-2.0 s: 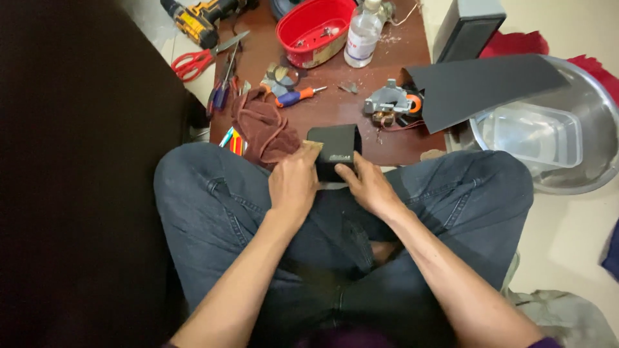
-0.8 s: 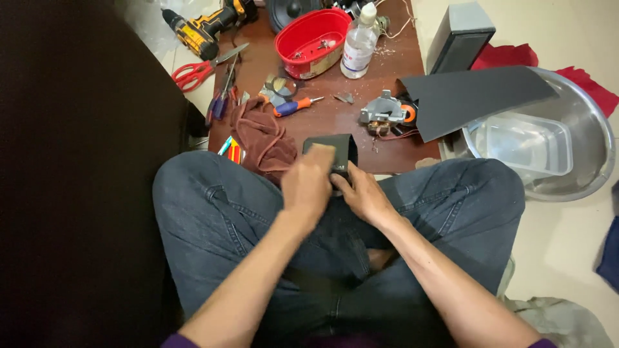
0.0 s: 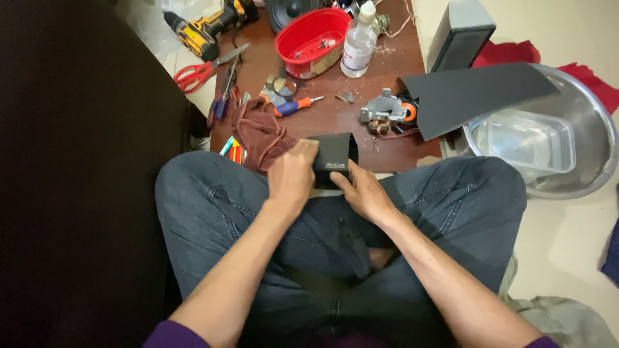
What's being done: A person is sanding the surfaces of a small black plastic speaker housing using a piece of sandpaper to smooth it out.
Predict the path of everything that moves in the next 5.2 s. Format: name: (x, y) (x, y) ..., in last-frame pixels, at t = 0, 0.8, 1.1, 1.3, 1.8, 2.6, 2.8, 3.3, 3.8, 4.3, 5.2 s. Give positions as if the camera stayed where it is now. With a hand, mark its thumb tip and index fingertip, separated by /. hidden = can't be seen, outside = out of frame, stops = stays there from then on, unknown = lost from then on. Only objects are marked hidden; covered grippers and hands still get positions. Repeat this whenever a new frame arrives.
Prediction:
small piece of tan sandpaper: (309, 145) (325, 148) (328, 144) (332, 146) (315, 137) (343, 153) (321, 147) (321, 146) (337, 154) (306, 136) (316, 151)
left hand: (306, 163)/(318, 146) (322, 173)/(333, 153) (324, 164)/(336, 150) (329, 166)/(336, 157) (315, 150)/(322, 141) (329, 170)/(341, 159) (323, 164)/(336, 153) (316, 164)/(329, 152) (334, 175)/(347, 162) (309, 151)/(317, 138) (312, 173)/(321, 156)

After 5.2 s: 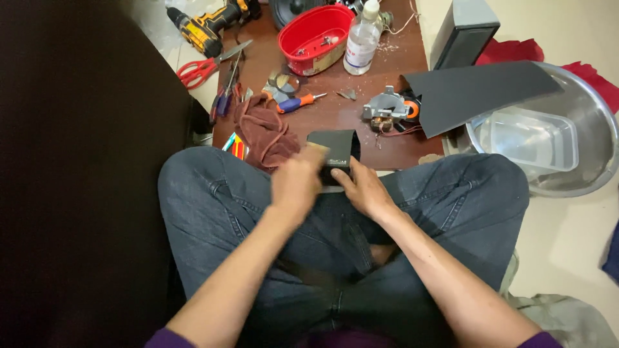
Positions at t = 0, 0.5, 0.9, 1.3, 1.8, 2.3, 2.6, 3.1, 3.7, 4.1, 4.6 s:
small piece of tan sandpaper: (317, 149) (330, 152) hidden hidden hidden hidden hidden hidden hidden hidden (314, 143)
left hand: (314, 171)/(323, 154) (322, 172)/(344, 161) (293, 143)/(303, 130) (323, 170)/(330, 152) (304, 173)/(318, 160) (318, 174)/(322, 162) (305, 172)/(319, 162) (326, 165)/(340, 154) (328, 171)/(339, 155) (323, 170)/(330, 157) (314, 155)/(324, 140)
right hand: (339, 173)/(338, 165) (342, 160)/(344, 158) (335, 152)/(345, 151) (329, 173)/(327, 166) (327, 176)/(327, 173) (329, 176)/(329, 172) (327, 175)/(328, 171) (329, 175)/(329, 168) (332, 176)/(330, 168) (331, 173)/(331, 166) (344, 166)/(345, 164)

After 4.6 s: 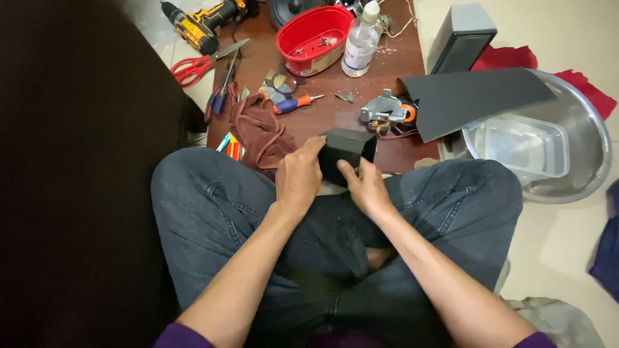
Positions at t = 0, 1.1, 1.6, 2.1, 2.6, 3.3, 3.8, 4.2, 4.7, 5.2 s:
small piece of tan sandpaper: (314, 141) (327, 145) (354, 148) (320, 146) (344, 146) (332, 145) (339, 146) (352, 148) hidden hidden
left hand: (315, 153)/(325, 139) (334, 167)/(332, 155) (361, 168)/(360, 160) (323, 162)/(327, 153) (343, 166)/(350, 157) (336, 167)/(340, 154) (342, 163)/(352, 148) (351, 167)/(360, 150) (311, 165)/(324, 153) (322, 166)/(337, 156)
right hand: (344, 165)/(344, 163) (340, 170)/(340, 172) (344, 167)/(342, 166) (341, 169)/(341, 173) (345, 175)/(345, 170) (341, 173)/(340, 169) (343, 179)/(342, 178) (340, 179)/(339, 180) (332, 181)/(334, 177) (332, 181)/(333, 174)

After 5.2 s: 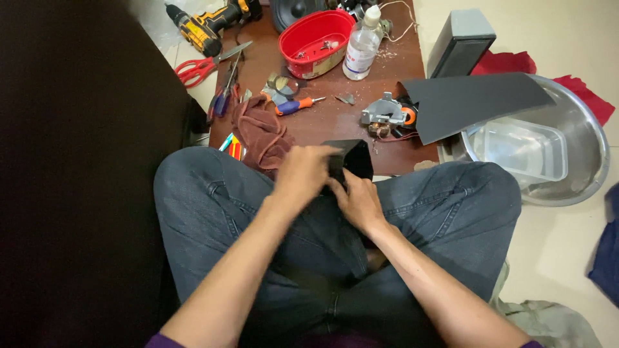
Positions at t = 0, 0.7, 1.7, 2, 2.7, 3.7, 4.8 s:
small black plastic speaker housing: (344, 162) (334, 159) (330, 149) (325, 151) (328, 154) (322, 149) (333, 160)
small piece of tan sandpaper: hidden hidden (342, 156) (345, 155) (347, 161) (338, 149) (321, 156)
left hand: (322, 166)/(337, 156) (298, 150)/(308, 138) (340, 174)/(352, 161) (347, 167)/(354, 168) (348, 178)/(358, 163) (338, 162)/(342, 161) (321, 161)/(318, 150)
right hand: (332, 181)/(332, 174) (340, 157)/(345, 157) (336, 178)/(338, 174) (340, 180)/(340, 174) (342, 183)/(340, 174) (335, 181)/(337, 177) (333, 178)/(338, 171)

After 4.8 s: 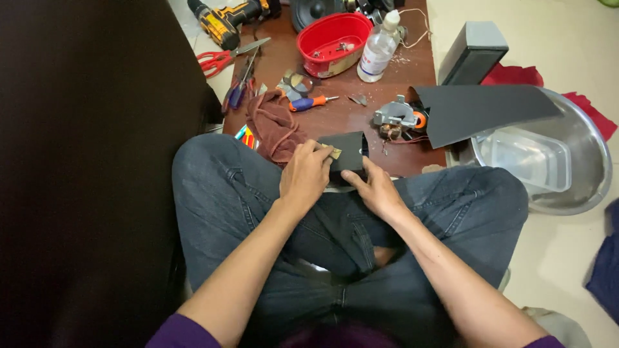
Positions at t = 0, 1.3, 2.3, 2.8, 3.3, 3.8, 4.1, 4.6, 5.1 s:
small black plastic speaker housing: (343, 157) (333, 160) (334, 163) (330, 164) (329, 164) (337, 158) (337, 159) (345, 158) (346, 156)
small piece of tan sandpaper: (332, 152) hidden hidden (312, 146) (308, 150) (309, 157) (310, 153) (320, 156) (328, 155)
left hand: (332, 156)/(329, 146) (310, 136)/(313, 132) (324, 144)/(323, 141) (312, 143)/(310, 136) (311, 143)/(307, 135) (315, 152)/(312, 143) (317, 146)/(313, 141) (325, 148)/(319, 142) (331, 150)/(324, 150)
right hand: (342, 173)/(347, 168) (335, 192)/(347, 132) (329, 193)/(349, 137) (330, 194)/(346, 139) (329, 193)/(347, 137) (337, 190)/(354, 135) (340, 193)/(357, 134) (358, 189)/(364, 136) (336, 167)/(363, 134)

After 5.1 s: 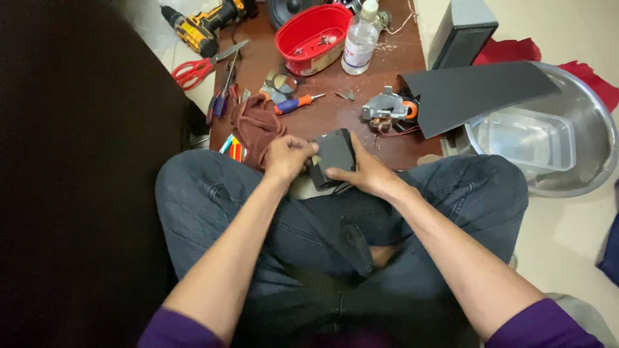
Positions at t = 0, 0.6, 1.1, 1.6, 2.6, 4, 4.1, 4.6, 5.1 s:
left hand: (318, 152)/(312, 152) (313, 147)/(308, 147) (317, 148)/(311, 148) (323, 155)/(317, 156) (321, 157)/(315, 157) (322, 163)/(314, 162) (311, 145)/(304, 144) (311, 153)/(300, 151) (315, 149)/(298, 143)
right hand: (321, 170)/(348, 132) (330, 165)/(350, 129) (329, 164)/(352, 127) (331, 165)/(353, 130) (329, 165)/(352, 130) (328, 166)/(351, 131) (326, 167)/(349, 132) (325, 181)/(344, 131) (330, 188)/(342, 130)

